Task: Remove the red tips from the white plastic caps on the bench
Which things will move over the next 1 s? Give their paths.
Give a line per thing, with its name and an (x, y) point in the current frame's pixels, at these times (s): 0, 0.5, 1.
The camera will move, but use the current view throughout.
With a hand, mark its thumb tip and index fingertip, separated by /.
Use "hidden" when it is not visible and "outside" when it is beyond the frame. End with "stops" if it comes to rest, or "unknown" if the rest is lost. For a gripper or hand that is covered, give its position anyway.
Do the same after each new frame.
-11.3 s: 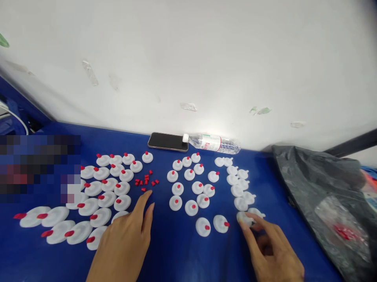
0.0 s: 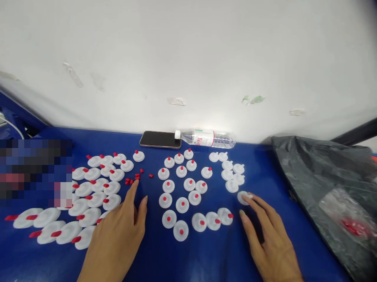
white plastic cap: (244, 197) (240, 209) (245, 210)
small red tip: hidden (142, 187) (159, 192)
left hand: (141, 199)/(135, 183) (138, 202)/(139, 188) (149, 204)/(151, 189)
right hand: (245, 215)/(244, 196) (241, 221)/(235, 207) (248, 221)/(238, 211)

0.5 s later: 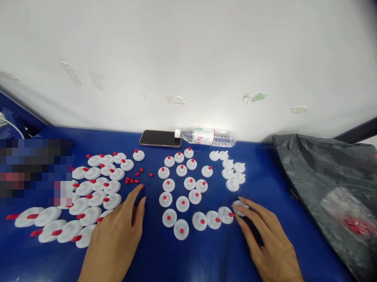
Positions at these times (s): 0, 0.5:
small red tip: (141, 186) (159, 191)
left hand: (138, 201)/(139, 187) (149, 203)/(151, 188)

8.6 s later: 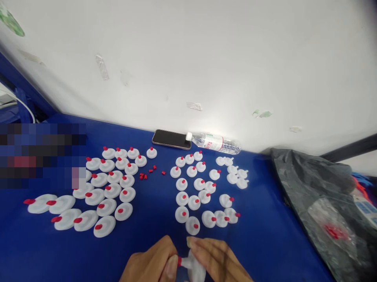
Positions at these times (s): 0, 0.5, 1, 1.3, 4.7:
white plastic cap: hidden hidden (249, 224) (242, 198) (223, 200)
white plastic cap: (242, 183) (242, 183) (242, 183) (242, 183) (237, 177)
small red tip: hidden hidden (253, 220) (249, 199) (228, 198)

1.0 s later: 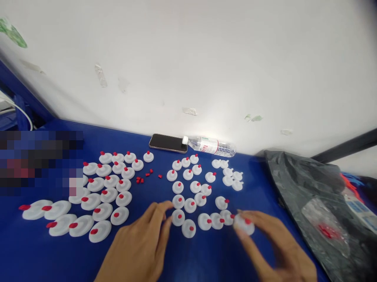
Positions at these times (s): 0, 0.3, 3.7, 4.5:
white plastic cap: (244, 225) (238, 200) (218, 202) (218, 202)
white plastic cap: (237, 186) (237, 186) (231, 179) (220, 182)
small red tip: (247, 221) (244, 201) (223, 200) (223, 200)
left hand: (165, 219)/(174, 208) (136, 201)/(160, 179) unknown
right hand: (243, 233)/(240, 218) (239, 204)/(242, 198) (233, 180)/(229, 178) (235, 175)/(230, 173)

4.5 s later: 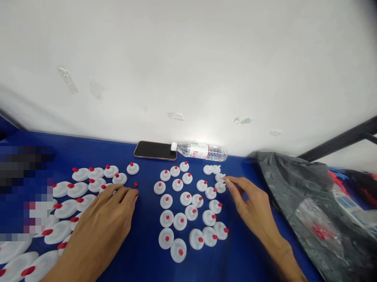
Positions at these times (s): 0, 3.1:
white plastic cap: (220, 186) (242, 190)
left hand: (120, 206)/(136, 201) (131, 207)/(140, 200)
right hand: (227, 184)/(221, 181) (237, 191)/(235, 186)

